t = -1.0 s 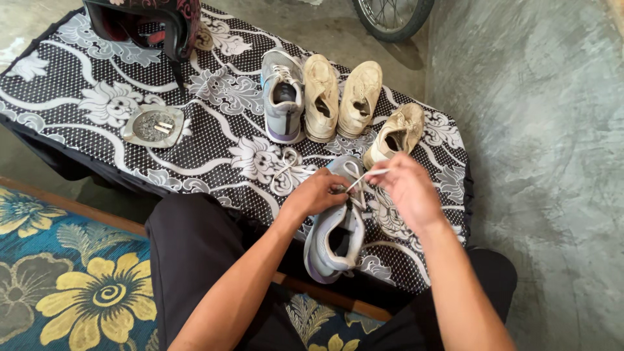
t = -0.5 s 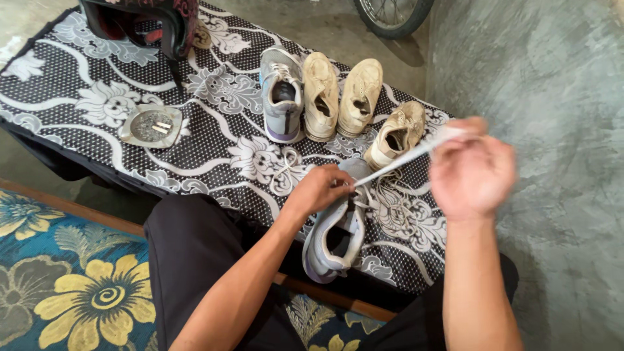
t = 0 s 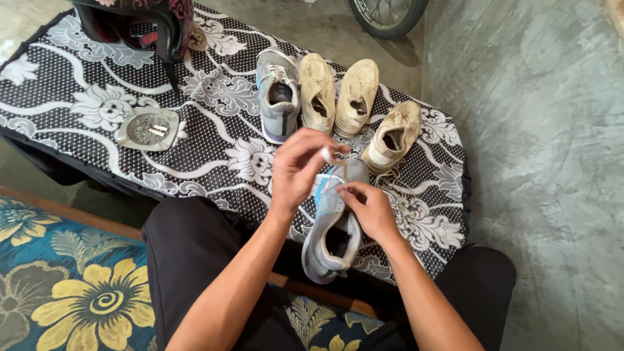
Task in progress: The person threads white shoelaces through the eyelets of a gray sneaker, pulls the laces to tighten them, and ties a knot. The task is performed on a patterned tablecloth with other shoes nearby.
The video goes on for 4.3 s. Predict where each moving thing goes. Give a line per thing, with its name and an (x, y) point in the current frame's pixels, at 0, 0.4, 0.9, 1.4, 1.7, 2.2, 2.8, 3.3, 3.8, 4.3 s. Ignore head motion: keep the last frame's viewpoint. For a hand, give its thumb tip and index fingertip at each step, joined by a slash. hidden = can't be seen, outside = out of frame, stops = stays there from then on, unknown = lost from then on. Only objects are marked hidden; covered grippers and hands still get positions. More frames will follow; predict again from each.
white shoelace: (333, 168) (327, 177) (334, 186) (322, 163) (356, 166) (333, 134) (332, 175) (332, 162) (342, 176) (346, 173)
left hand: (330, 151)/(337, 147) (320, 158)/(318, 136) (321, 193)/(321, 186) (303, 172)/(297, 171) (339, 176)/(338, 156) (272, 145)/(282, 141) (340, 176)/(348, 161) (300, 146)/(302, 139) (323, 179)/(316, 161) (340, 201)/(337, 191)
right hand: (342, 196)/(340, 191) (338, 191)/(331, 188) (345, 168)/(334, 162) (345, 161)/(341, 163) (377, 130)/(366, 140) (457, 102)/(447, 109) (338, 179)/(331, 170) (379, 180)/(376, 188) (375, 190)/(367, 201) (359, 191)/(352, 186)

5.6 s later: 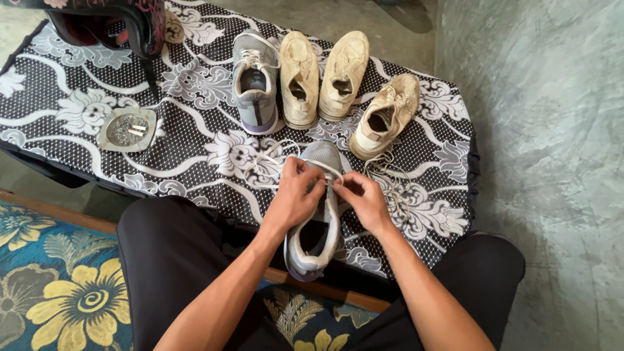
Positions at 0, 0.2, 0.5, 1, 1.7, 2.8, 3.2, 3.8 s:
white shoelace: (325, 168) (330, 177) (324, 171) (314, 160) (294, 152) (310, 168) (312, 172) (311, 179)
left hand: (323, 183)/(321, 176) (323, 177)/(323, 175) (304, 156)/(314, 158) (283, 154)/(297, 157) (262, 94)/(254, 73) (323, 182)/(320, 174) (301, 159)/(304, 151) (319, 167)/(328, 164)
right hand: (336, 188)/(335, 186) (337, 187)/(336, 186) (340, 186)/(339, 186) (332, 196)/(340, 180) (330, 200)/(341, 180) (327, 199)/(336, 182) (326, 205)/(337, 182) (328, 204)/(333, 191)

